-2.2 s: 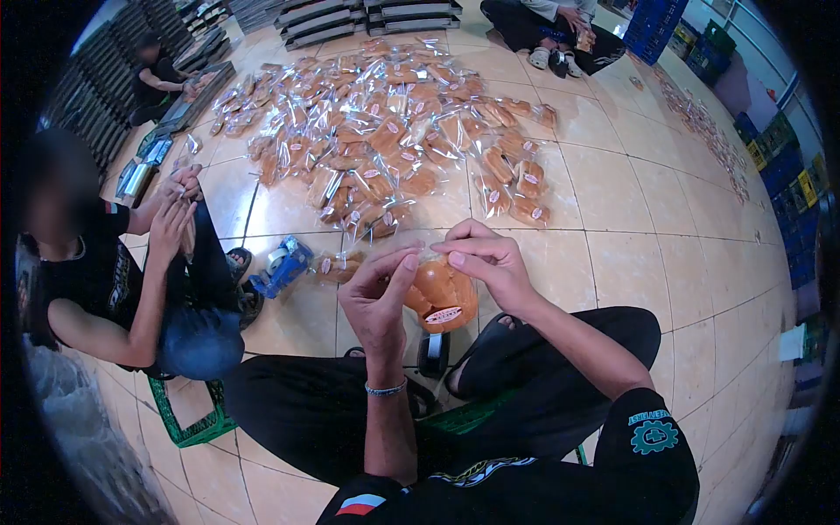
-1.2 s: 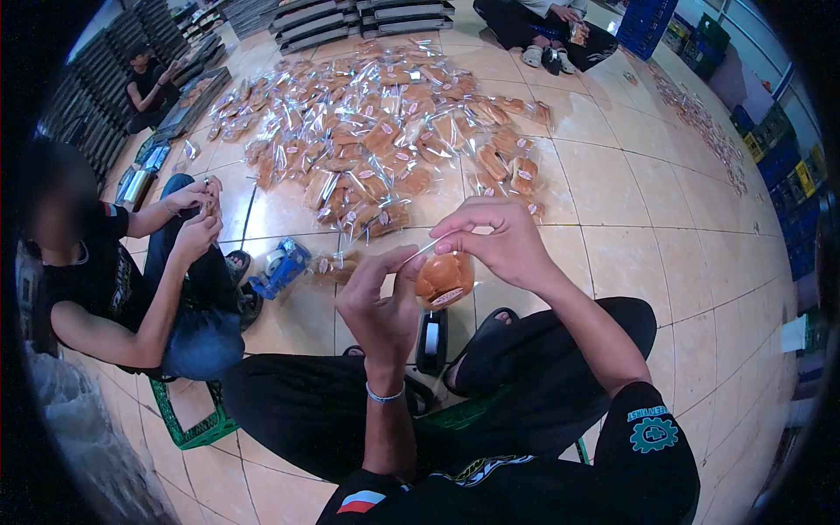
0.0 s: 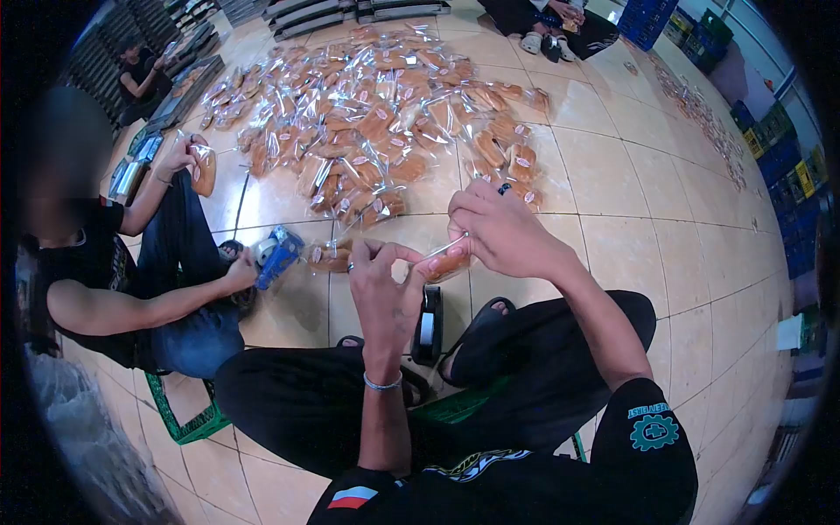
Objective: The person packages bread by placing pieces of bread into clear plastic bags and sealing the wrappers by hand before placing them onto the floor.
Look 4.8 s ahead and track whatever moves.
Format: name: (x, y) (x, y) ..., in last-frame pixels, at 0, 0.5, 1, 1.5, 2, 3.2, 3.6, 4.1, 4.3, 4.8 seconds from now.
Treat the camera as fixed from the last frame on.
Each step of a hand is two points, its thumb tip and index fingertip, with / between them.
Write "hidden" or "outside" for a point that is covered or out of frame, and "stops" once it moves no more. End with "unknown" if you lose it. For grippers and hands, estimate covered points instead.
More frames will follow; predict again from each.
bread in clear labeled bag: (445, 261) (431, 272) (429, 270) (371, 237) (361, 246) (367, 265) (383, 261) (422, 279) (420, 290) hidden
left hand: (421, 261)/(415, 258) (402, 251)/(398, 257) (401, 254)/(400, 233) (383, 247)/(361, 218) (371, 244)/(347, 219) (371, 251)/(355, 222) (388, 271)/(376, 239) (415, 289)/(409, 246) (427, 290)/(407, 223) (407, 242)/(393, 209)
right hand: (465, 241)/(464, 228) (433, 236)/(437, 230) (426, 254)/(424, 227) (439, 299)/(450, 304) (427, 307)/(430, 299) (384, 220)/(385, 202) (385, 229)/(383, 213) (437, 243)/(434, 221) (442, 277)/(445, 265) (466, 222)/(461, 219)

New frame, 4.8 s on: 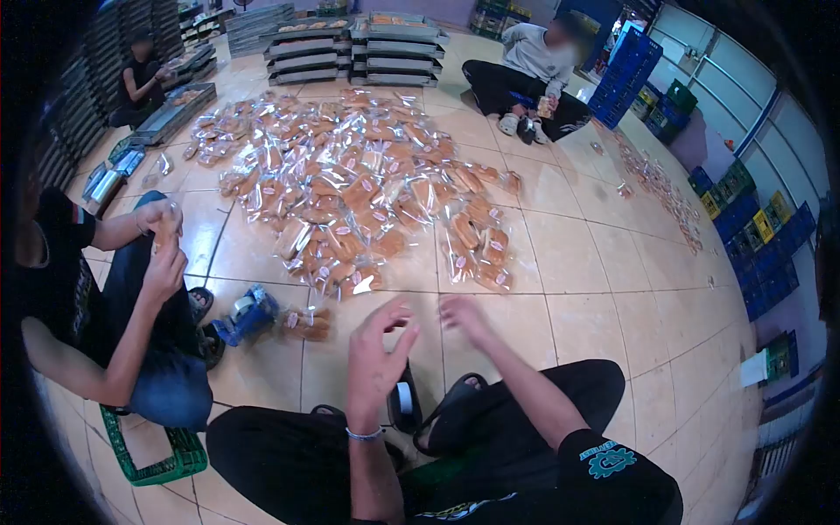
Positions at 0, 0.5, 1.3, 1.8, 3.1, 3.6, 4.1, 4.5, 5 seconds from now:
bread in clear labeled bag: (306, 323) (305, 324) (424, 340) (462, 351) (434, 342) (444, 350) (464, 364) (467, 371) (476, 377)
left hand: (413, 325)/(400, 293) (328, 313)/(335, 309) (444, 346)/(428, 316) (447, 357)/(428, 309) (412, 317)/(372, 286) (419, 328)/(411, 302) (424, 328)/(421, 314) (426, 335)/(424, 323) (435, 346)/(430, 341)
right hand: (449, 303)/(442, 299) (320, 321)/(319, 318) (445, 309)/(443, 289) (460, 339)/(459, 326) (428, 328)/(446, 274) (443, 319)/(441, 292) (453, 319)/(445, 314) (455, 324)/(445, 321) (460, 341)/(459, 318)

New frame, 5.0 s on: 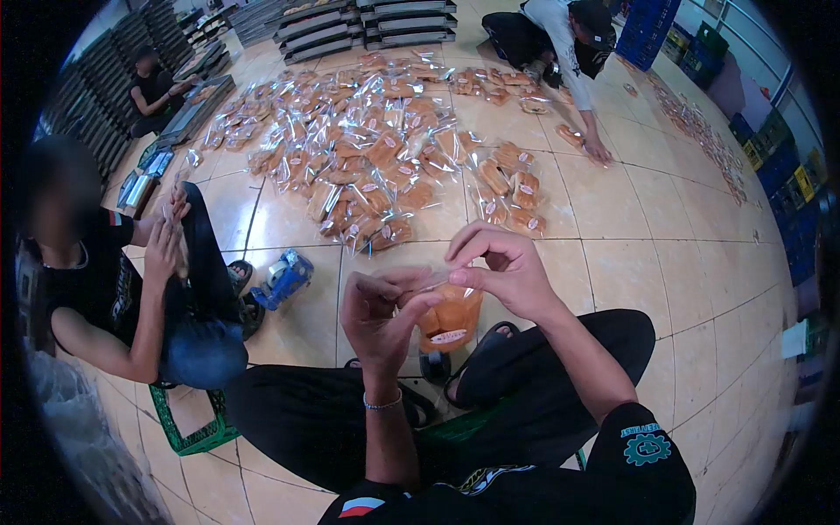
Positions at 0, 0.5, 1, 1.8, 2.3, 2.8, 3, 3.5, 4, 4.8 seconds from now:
bread in clear labeled bag: (448, 312) (457, 299) (456, 303) (449, 297) (437, 299) (429, 274) (399, 267) (375, 277) (386, 284) (429, 285)
left hand: (425, 285)/(419, 279) (429, 277)/(427, 273) (440, 282)/(430, 270) (431, 283)/(430, 287) (401, 271)/(403, 274) (411, 293)/(389, 263) (378, 278)/(347, 252) (338, 268)/(320, 254) (360, 270)/(336, 251) (399, 298)/(392, 272)
right hand: (450, 278)/(449, 255) (460, 266)/(458, 257) (457, 280)/(460, 271) (462, 273)/(471, 262) (435, 289)/(430, 268) (425, 272)/(419, 244) (436, 292)/(443, 286) (423, 318)/(422, 313) (405, 237)/(406, 234) (412, 268)/(410, 259)

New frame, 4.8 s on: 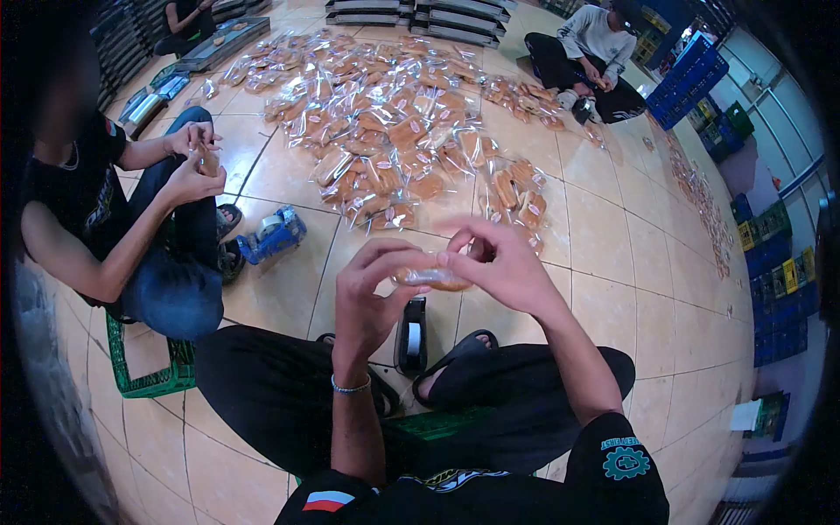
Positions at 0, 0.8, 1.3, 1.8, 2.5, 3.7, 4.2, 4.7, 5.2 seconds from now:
bread in clear labeled bag: (432, 277) (648, 201) hidden hidden hidden hidden hidden hidden hidden
bread in clear labeled bag: (528, 239) (528, 239) (527, 248) (508, 274) (401, 255) (453, 267) (440, 261) (450, 273) (448, 266)
left hand: (423, 283)/(426, 255) (424, 304)/(405, 235) (427, 304)/(415, 259) (433, 307)/(417, 263) (412, 276)/(398, 232) (443, 251)/(423, 215) (425, 248)/(391, 207) (449, 267)/(426, 217) (440, 256)/(422, 219)
right hand: (446, 256)/(444, 246) (603, 259)/(598, 256) (504, 266)/(520, 246) (498, 275)/(503, 277) (433, 254)/(464, 171) (456, 253)/(465, 210) (450, 247)/(470, 204) (481, 233)/(493, 216) (471, 245)/(505, 197)

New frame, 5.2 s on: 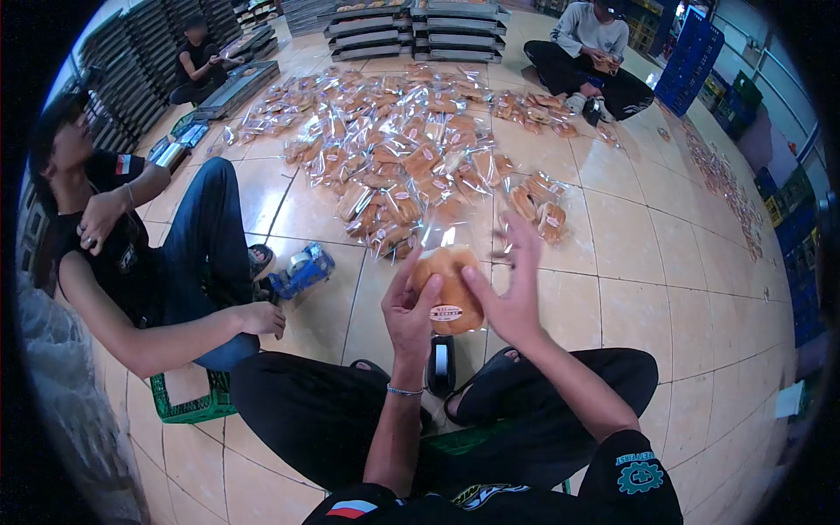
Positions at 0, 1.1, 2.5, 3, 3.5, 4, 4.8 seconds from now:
bread in clear labeled bag: (448, 289) (447, 317) (456, 316) (450, 299) (467, 315) (454, 297) (412, 283)
left hand: (444, 279)/(426, 247) (422, 280)/(422, 272) (442, 284)/(435, 280) (444, 290)/(438, 284) (439, 284)/(443, 290) (452, 296)/(440, 265) (424, 282)/(400, 255)
right hand: (468, 267)/(496, 217) (460, 280)/(448, 273) (457, 290)/(457, 281) (466, 284)/(468, 272) (458, 281)/(471, 286) (456, 295)/(454, 265) (434, 337)/(434, 331)

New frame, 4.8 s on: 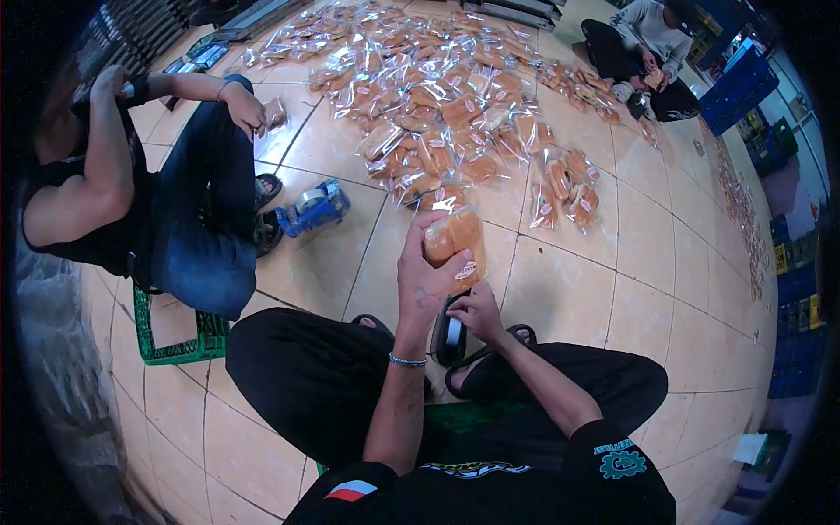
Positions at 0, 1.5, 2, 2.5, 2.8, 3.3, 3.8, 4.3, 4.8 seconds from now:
bread in clear labeled bag: (455, 249) (483, 289) (499, 327) hidden hidden hidden hidden hidden hidden
bread in clear labeled bag: (442, 199) (442, 199) (442, 199) (442, 199) (434, 200) (452, 218) (453, 215) (470, 231) (454, 227)
left hand: (469, 251)/(446, 215) (466, 285)/(476, 257) (490, 315)/(489, 243) (495, 271)/(483, 230) (473, 248)/(463, 222) (452, 235)/(449, 219) (472, 236)/(455, 211) (443, 233)/(433, 202) (483, 255)/(467, 224)
right hand: (452, 304)/(454, 298) (502, 267)/(498, 235) (520, 305)/(518, 287) (550, 239)/(548, 237) (439, 216)/(443, 180) (456, 234)/(456, 215) (487, 264)/(481, 243) (549, 225)/(547, 222) (547, 264)/(548, 263)

